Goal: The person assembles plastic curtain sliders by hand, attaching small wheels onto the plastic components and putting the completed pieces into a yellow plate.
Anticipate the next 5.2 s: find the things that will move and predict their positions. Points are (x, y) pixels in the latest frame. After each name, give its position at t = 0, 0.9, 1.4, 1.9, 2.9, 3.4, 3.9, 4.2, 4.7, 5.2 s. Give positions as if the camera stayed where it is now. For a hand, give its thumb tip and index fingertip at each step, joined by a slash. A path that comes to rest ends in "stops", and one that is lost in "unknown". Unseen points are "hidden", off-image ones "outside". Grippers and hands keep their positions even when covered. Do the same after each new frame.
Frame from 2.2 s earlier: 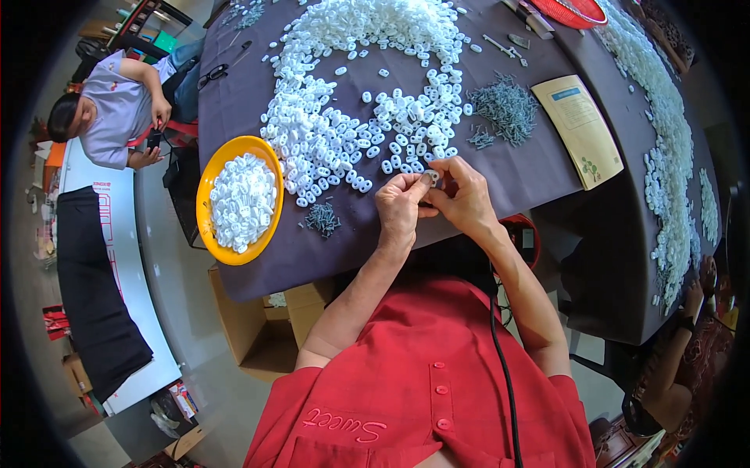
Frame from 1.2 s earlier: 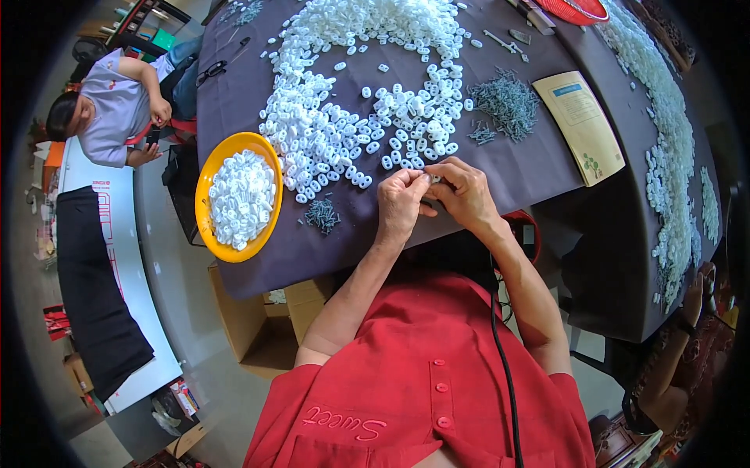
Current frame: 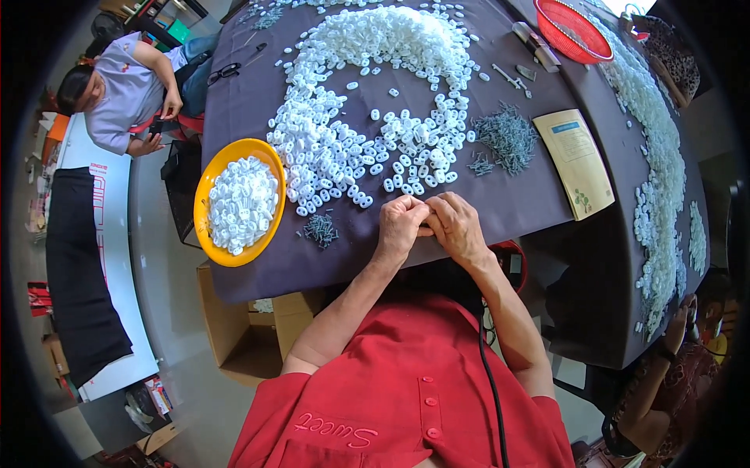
white oval plastic slider: (430, 205) (426, 201) (277, 194) hidden hidden hidden hidden hidden hidden hidden
left hand: (426, 203)/(430, 208) (421, 198)/(425, 201) (272, 195)/(271, 196) (294, 176)/(291, 182) (416, 182)/(413, 177) (435, 193)/(436, 194) (437, 192)/(438, 196) (441, 201)/(443, 199) (430, 197)/(432, 199) (432, 202)/(433, 202)
right hand: (428, 215)/(432, 205) (478, 173)/(479, 169) (484, 174)/(488, 174) (497, 178)/(494, 170) (488, 184)/(487, 179) (467, 191)/(465, 191) (447, 195)/(446, 197) (447, 197)/(447, 199) (450, 201)/(449, 197) (447, 205)/(446, 195)

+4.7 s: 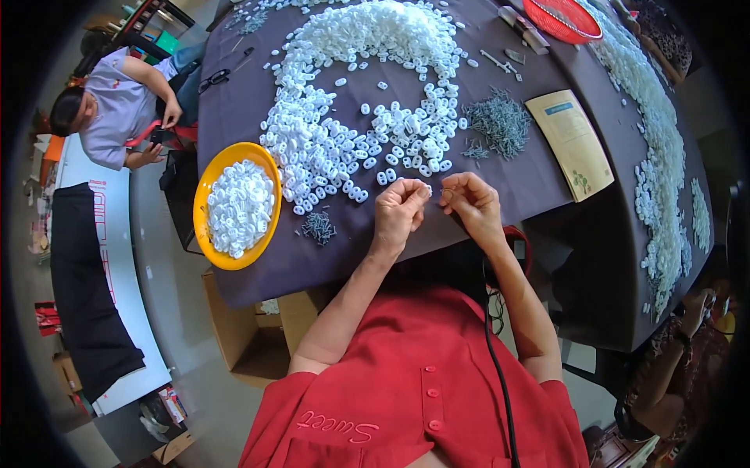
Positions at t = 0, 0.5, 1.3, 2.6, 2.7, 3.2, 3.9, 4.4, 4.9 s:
right hand: (446, 192)/(444, 187) (443, 195)/(442, 185) (442, 200)/(441, 192) (438, 170)/(439, 161) (433, 172)/(435, 161) (433, 157)/(438, 154) (445, 182)/(441, 173) (441, 186)/(437, 176) (437, 191)/(433, 183)

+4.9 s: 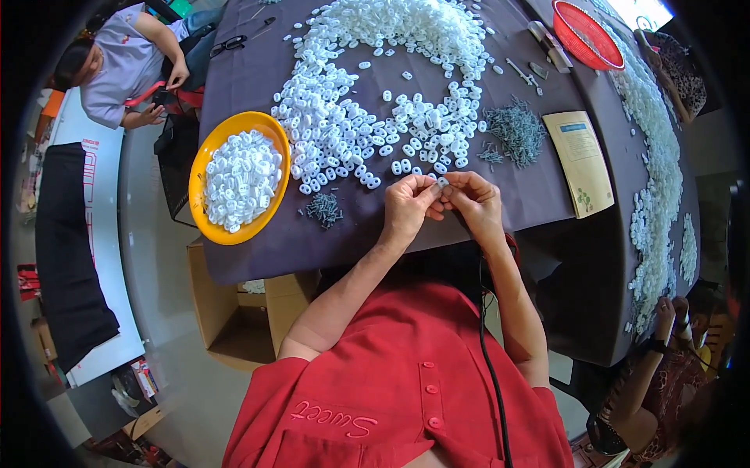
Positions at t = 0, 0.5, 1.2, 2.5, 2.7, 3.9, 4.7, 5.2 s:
white oval plastic slider: (442, 183) (450, 177) (447, 183) (442, 187) (442, 190) (440, 189) (292, 168) (250, 192)
left hand: (440, 184)/(442, 185) (444, 176)/(446, 178) (440, 179)/(444, 182) (435, 181)/(440, 188) (435, 183)/(439, 190) (431, 181)/(436, 188) (280, 165)/(287, 165) (242, 176)/(245, 184)
right hand: (448, 187)/(445, 178) (446, 190)/(450, 169) (446, 191)/(446, 172) (442, 192)/(443, 179) (441, 194)/(442, 182) (441, 193)/(441, 179) (440, 195)/(441, 184) (508, 172)/(507, 167)

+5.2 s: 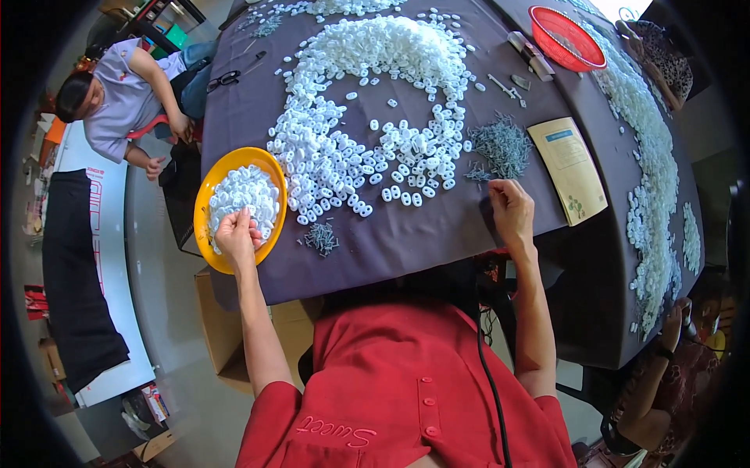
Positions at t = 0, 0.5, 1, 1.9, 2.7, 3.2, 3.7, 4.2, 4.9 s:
left hand: (243, 208)/(247, 216) (251, 203)/(249, 202) (408, 178)/(409, 176) (435, 184)/(435, 180) (423, 208)/(425, 205) (425, 208)/(423, 205) (427, 213)/(430, 209) (424, 211)/(428, 212) (422, 208)/(426, 212)
right hand: (497, 188)/(495, 182) (478, 184)/(482, 183) (478, 189)/(474, 182) (475, 189)/(473, 185) (440, 207)/(437, 205) stops

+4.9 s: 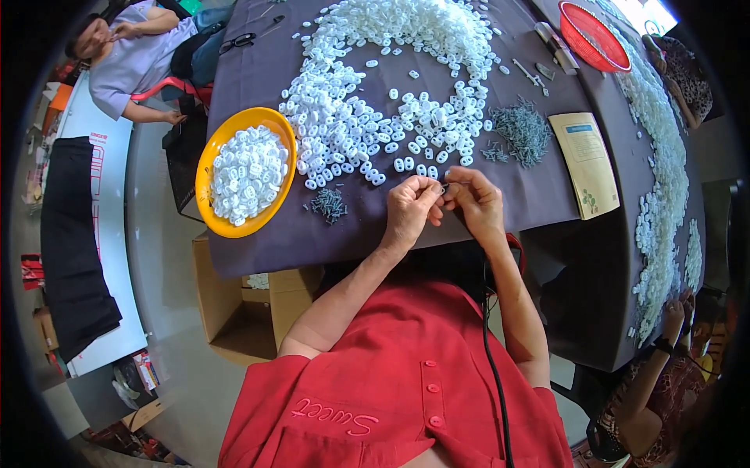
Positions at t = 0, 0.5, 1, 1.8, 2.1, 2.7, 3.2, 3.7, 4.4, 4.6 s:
right hand: (451, 186)/(446, 183) (452, 178)/(455, 169) (458, 182)/(455, 172) (458, 184)/(454, 184) (459, 186)/(456, 184) (458, 189)/(455, 188) (463, 182)/(461, 180) (468, 179)/(464, 174) stops

